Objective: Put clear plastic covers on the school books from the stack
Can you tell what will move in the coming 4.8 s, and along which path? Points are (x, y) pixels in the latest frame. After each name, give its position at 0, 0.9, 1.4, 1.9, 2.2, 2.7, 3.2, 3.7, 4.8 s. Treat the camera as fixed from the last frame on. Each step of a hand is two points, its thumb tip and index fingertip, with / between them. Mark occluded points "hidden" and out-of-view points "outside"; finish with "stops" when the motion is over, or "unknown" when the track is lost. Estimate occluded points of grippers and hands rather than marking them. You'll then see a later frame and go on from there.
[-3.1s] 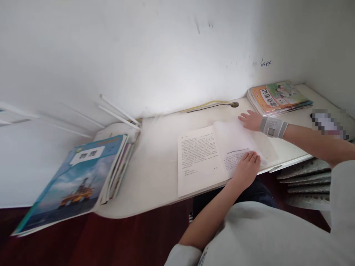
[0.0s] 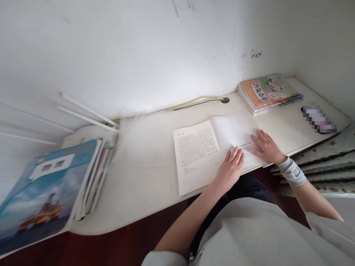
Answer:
green illustrated school textbook: (218, 150) (221, 148) (224, 145) (225, 146) (226, 146) (222, 145) (241, 138) (244, 141) (242, 142)
clear plastic book cover: (237, 140) (241, 137) (242, 138) (242, 140) (245, 141) (250, 140) (250, 140) (243, 140) (240, 143)
left hand: (237, 163)/(244, 155) (237, 162)/(243, 153) (224, 160)/(220, 143) (181, 155)/(179, 150) (186, 155)/(187, 156) (193, 145)/(189, 143) (246, 138)/(243, 140) (225, 155)/(219, 143) (222, 163)/(219, 151)
right hand: (250, 150)/(251, 136) (250, 150)/(252, 136) (252, 148)/(253, 134) (232, 168)/(230, 155) (231, 170)/(229, 154) (301, 125)/(307, 121) (299, 123)/(298, 118) (259, 137)/(257, 131) (259, 138)/(258, 137)

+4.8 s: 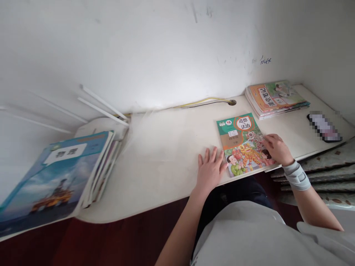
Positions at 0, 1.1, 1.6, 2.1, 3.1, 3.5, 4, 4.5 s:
green illustrated school textbook: (246, 145) (249, 143) (243, 145) (239, 146) (235, 147) (235, 148) (233, 148) (231, 148)
clear plastic book cover: (246, 145) (250, 145) (240, 147) (232, 149) (226, 151) (227, 152) (225, 152) (224, 152)
left hand: (225, 164)/(223, 152) (222, 163)/(222, 155) (210, 169)/(200, 154) (200, 171)/(194, 156) (200, 172)/(203, 162) (201, 172)/(202, 160) (201, 171)/(201, 159) (221, 178)/(225, 165)
right hand: (263, 142)/(262, 140) (230, 178)/(226, 152) (222, 167)/(218, 150) (213, 167)/(210, 152) (209, 140)/(209, 130) (209, 142)/(210, 133) (209, 132)/(211, 120) (211, 136)/(211, 123)

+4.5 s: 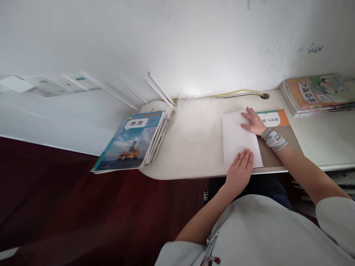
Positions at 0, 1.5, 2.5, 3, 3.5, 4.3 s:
green illustrated school textbook: (260, 140) (255, 142) (254, 141) (254, 141) (278, 137) (264, 145)
clear plastic book cover: (258, 140) (255, 142) (254, 141) (254, 141) (278, 137) (266, 144)
left hand: (247, 166)/(252, 155) (236, 167)/(243, 154) (222, 156)/(215, 145) (200, 138)/(208, 138) (295, 144)/(287, 121) (238, 130)/(233, 131)
right hand: (240, 126)/(241, 114) (237, 133)/(237, 119) (235, 136)/(237, 119) (241, 134)/(241, 121) unknown

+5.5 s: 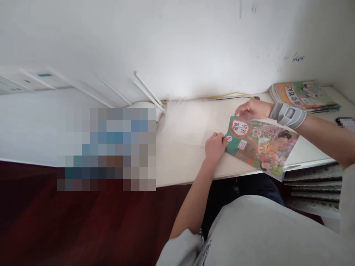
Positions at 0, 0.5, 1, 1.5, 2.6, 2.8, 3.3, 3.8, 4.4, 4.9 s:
green illustrated school textbook: (261, 146) (260, 146) (260, 147) (261, 144) (247, 141) (243, 138) (246, 135) (245, 137) stops
clear plastic book cover: (261, 144) (260, 145) (260, 146) (261, 142) (248, 141) (245, 139) (246, 135) (245, 137) stops
left hand: (225, 138)/(224, 141) (225, 138)/(224, 140) (225, 138)/(224, 141) (224, 137)/(222, 135) (228, 117)/(227, 118) (219, 117)/(220, 117) (237, 127)/(233, 118) (240, 134)/(238, 125) (237, 135)/(231, 127) (247, 131)/(243, 123)
right hand: (240, 118)/(236, 119) (240, 120)/(236, 119) (242, 119)/(245, 121) (247, 104)/(247, 108) (277, 126)/(276, 126) (268, 118)/(267, 116) (266, 115)/(265, 110) (243, 137)/(240, 131) (266, 135)/(268, 126) (249, 130)/(247, 122)

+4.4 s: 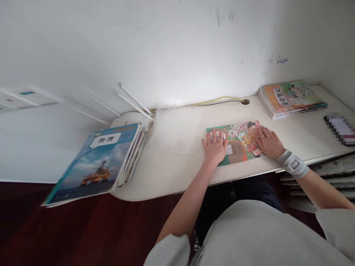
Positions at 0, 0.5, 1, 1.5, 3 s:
left hand: (227, 140)/(221, 132) (237, 135)/(234, 127) (220, 134)/(212, 127) (215, 134)/(204, 131) (212, 127)/(205, 133)
right hand: (256, 138)/(258, 128) (239, 133)/(237, 126) (249, 130)/(251, 121) (233, 131)/(234, 123) (252, 115)/(258, 122)

